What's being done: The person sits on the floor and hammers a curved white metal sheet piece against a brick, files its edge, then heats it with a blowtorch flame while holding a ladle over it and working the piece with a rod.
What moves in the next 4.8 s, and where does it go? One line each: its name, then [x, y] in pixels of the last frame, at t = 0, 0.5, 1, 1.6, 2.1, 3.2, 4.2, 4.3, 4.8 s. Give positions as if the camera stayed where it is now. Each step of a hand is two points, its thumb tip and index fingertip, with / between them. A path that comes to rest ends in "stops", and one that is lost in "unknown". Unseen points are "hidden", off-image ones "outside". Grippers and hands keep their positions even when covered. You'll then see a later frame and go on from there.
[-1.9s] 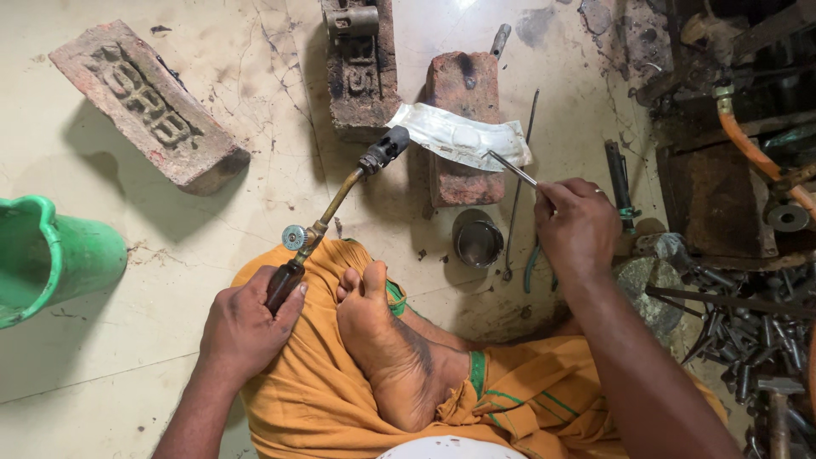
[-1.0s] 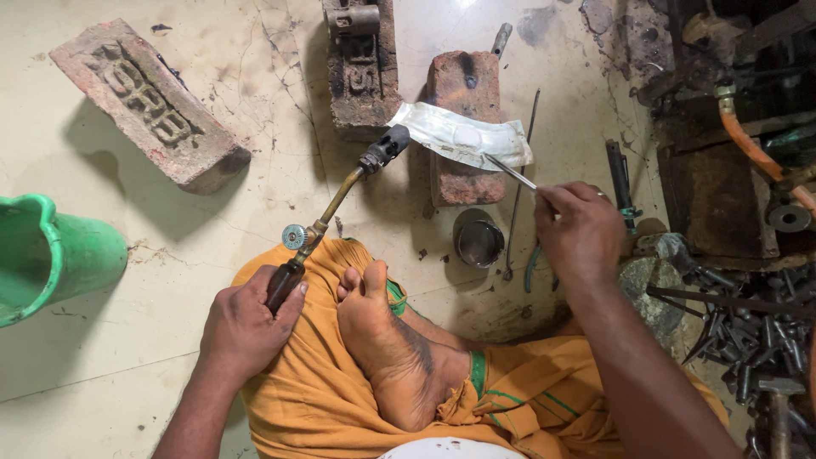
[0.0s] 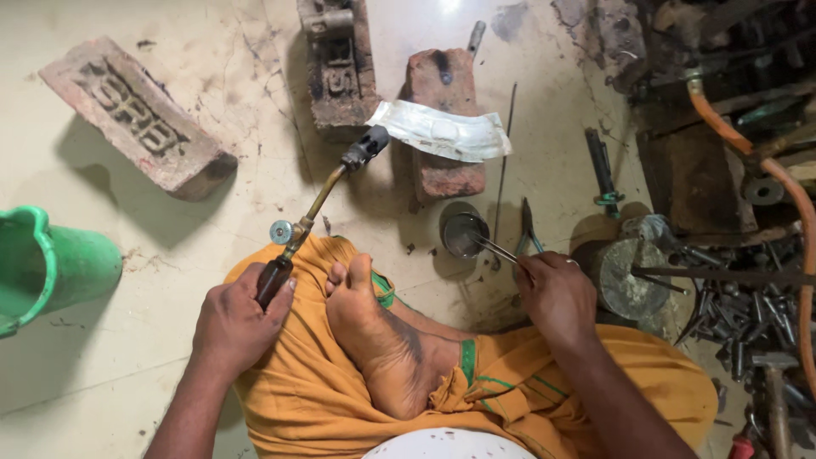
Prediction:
brass blowtorch with dark handle: [311, 214] [321, 223] [409, 244] [403, 243] [404, 243] [394, 266] stops
long metal tweezers: [507, 256] [528, 267] [540, 281] [540, 281] [540, 281] [548, 261] [492, 198] [495, 197] [500, 179]
left hand: [291, 284]/[276, 282] [294, 300]/[280, 284] [357, 354]/[349, 307] [355, 351]/[343, 303] [354, 349]/[344, 302] [360, 352]/[344, 312] [360, 352]/[340, 314] stops
right hand: [524, 268]/[525, 259] [523, 266]/[527, 244] [372, 272]/[390, 272] [378, 276]/[375, 232] [374, 286]/[381, 237] [542, 254]/[543, 246] [499, 209]/[499, 196] [504, 210]/[505, 194] [506, 190]/[504, 176]

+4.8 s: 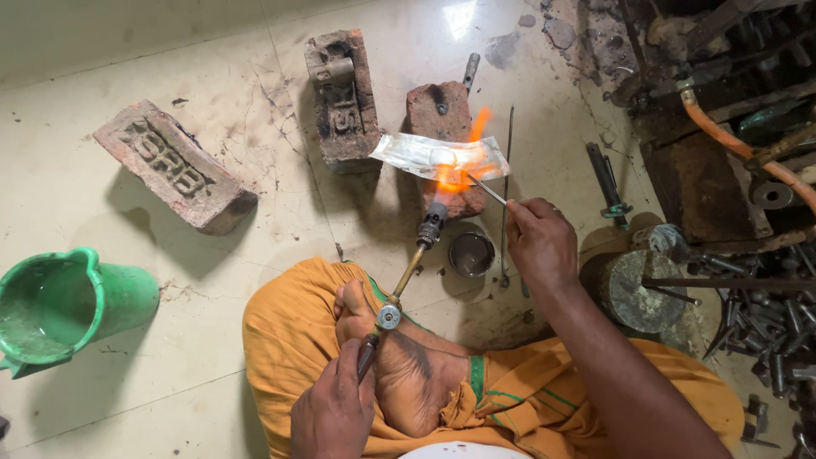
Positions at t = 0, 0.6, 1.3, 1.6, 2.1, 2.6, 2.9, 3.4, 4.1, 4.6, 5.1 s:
brass blowtorch with dark handle: [399, 288] [396, 288] [387, 278] [390, 275] [405, 269] [410, 268] [411, 269] [410, 270] [412, 270] [411, 268] [405, 274]
long metal tweezers: [498, 198] [565, 221] [556, 237] stops
long thin metal rod: [506, 194] [506, 194] [507, 194] [517, 197] [459, 202] [381, 209] [374, 219] [369, 226] [371, 225] [471, 228] [547, 230]
left hand: [372, 375]/[353, 336] [370, 374]/[351, 338] [368, 365]/[344, 329] [371, 358]/[350, 324] [384, 350]/[365, 305] [389, 351]/[372, 299] [389, 353]/[373, 298] [387, 352]/[377, 299] [387, 353]/[377, 299] [390, 349]/[374, 301] [392, 362]/[373, 304]
right hand: [508, 208]/[504, 195] [560, 212]/[567, 204] [491, 221]/[504, 201] [507, 209]/[520, 197] [418, 320]/[416, 273] [387, 306]/[387, 268] [391, 300]/[387, 271] [392, 298]/[380, 276] [394, 296]/[379, 277] [450, 296]/[461, 256] [598, 282]/[590, 263]

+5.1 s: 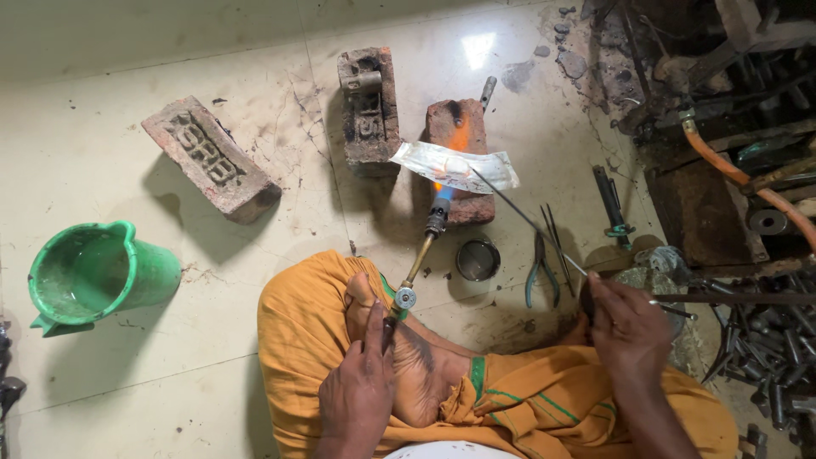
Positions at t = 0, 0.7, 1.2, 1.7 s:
long thin metal rod: [551, 241] [527, 254] [527, 254] [605, 272]
right hand: [598, 293]/[590, 273] [564, 288]/[553, 268] [563, 291]/[552, 269] [601, 302]/[600, 284]

